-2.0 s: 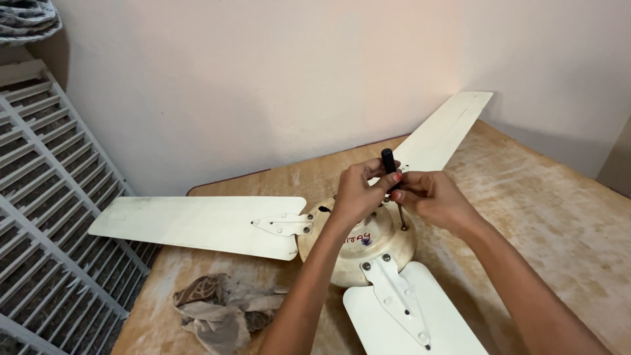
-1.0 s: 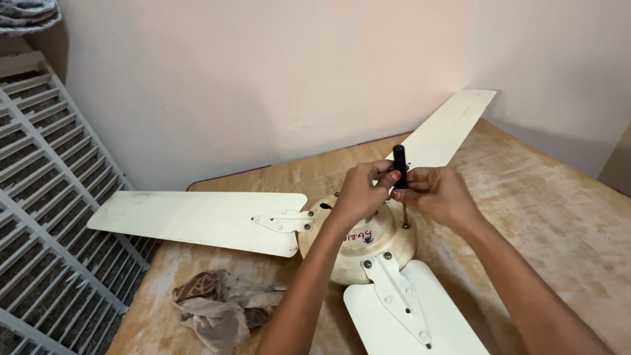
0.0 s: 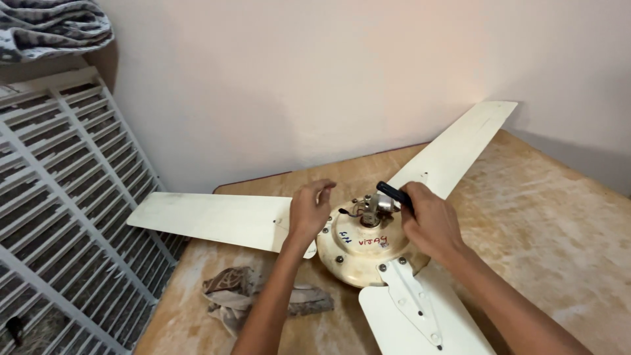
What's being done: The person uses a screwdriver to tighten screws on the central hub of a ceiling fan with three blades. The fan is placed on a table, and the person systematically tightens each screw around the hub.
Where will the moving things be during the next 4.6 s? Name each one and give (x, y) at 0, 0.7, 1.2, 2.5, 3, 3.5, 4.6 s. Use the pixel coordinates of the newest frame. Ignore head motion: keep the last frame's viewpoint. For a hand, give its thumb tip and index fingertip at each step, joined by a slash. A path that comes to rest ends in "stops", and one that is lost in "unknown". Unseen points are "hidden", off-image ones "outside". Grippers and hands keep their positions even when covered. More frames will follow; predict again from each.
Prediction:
black-handled screwdriver: (402, 197) (372, 211) (364, 203) (384, 214) (379, 216) (375, 218) (390, 209)
cream three-blade ceiling fan: (371, 240) (362, 239) (361, 242) (373, 264) (371, 263) (366, 264) (379, 267)
left hand: (328, 187)/(332, 183) (313, 222)/(305, 209) (310, 228)/(308, 218) (323, 247)/(316, 242) (326, 243)/(311, 243) (325, 240)/(311, 241) (370, 246)/(367, 223)
right hand: (407, 207)/(403, 196) (382, 233)/(373, 201) (354, 208)/(364, 192) (377, 228)/(377, 217) (377, 228)/(371, 211) (375, 234)/(373, 213) (383, 222)/(385, 219)

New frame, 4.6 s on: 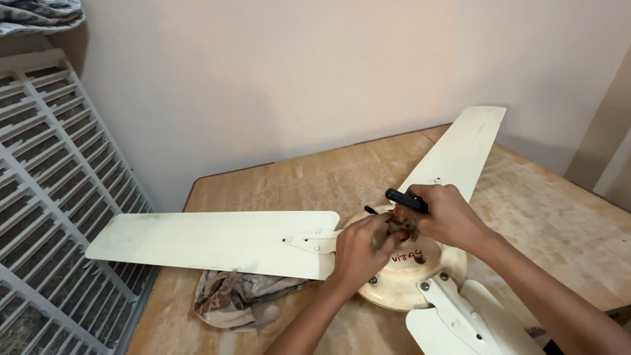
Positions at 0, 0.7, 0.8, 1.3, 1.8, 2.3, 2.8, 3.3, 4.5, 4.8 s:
black-handled screwdriver: (411, 202) (427, 209) (432, 208) (447, 208) (444, 207) (443, 208) (435, 203) (434, 208) (445, 221) (447, 221)
cream three-blade ceiling fan: (406, 254) (400, 246) (400, 246) (401, 244) stops
left hand: (396, 236)/(391, 216) (388, 224)/(385, 204) (386, 225)/(384, 205) (390, 223)/(386, 205) (375, 213)/(376, 198) (385, 218)/(378, 218) (404, 233)/(372, 213) (401, 233)/(379, 208) (371, 222)/(367, 202) (373, 221)/(371, 198)
right hand: (405, 213)/(406, 211) (404, 227)/(416, 200) (411, 234)/(413, 203) (422, 234)/(417, 202) (420, 226)/(416, 202) (430, 225)/(411, 198) (422, 210)/(418, 195) (422, 215)/(416, 191) (436, 222)/(419, 204) (435, 219)/(422, 203)

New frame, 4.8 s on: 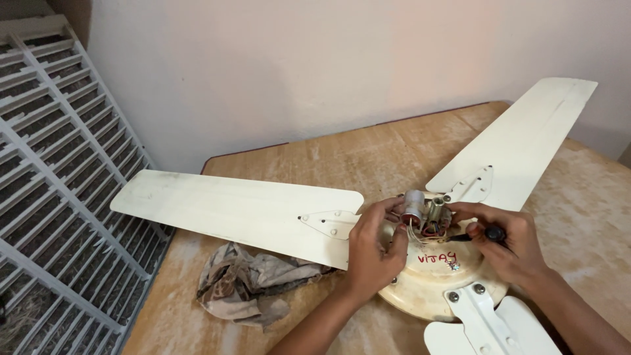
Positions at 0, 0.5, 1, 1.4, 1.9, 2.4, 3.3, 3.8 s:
black-handled screwdriver: (492, 234) (502, 240) (489, 218) (503, 232) (507, 213) (538, 222) (545, 245) (566, 253)
left hand: (400, 227)/(400, 200) (411, 240)/(409, 197) (419, 227)/(413, 200) (411, 222)/(400, 191) (421, 233)/(416, 210) (417, 227)/(426, 201) (417, 240)/(435, 212) (417, 232)/(420, 194)
right hand: (472, 225)/(457, 205) (467, 224)/(464, 231) (463, 213)/(462, 195) (463, 222)/(469, 204) (487, 204)/(493, 198) (493, 222)/(508, 225) (499, 247)/(519, 244) (442, 227)/(440, 181)

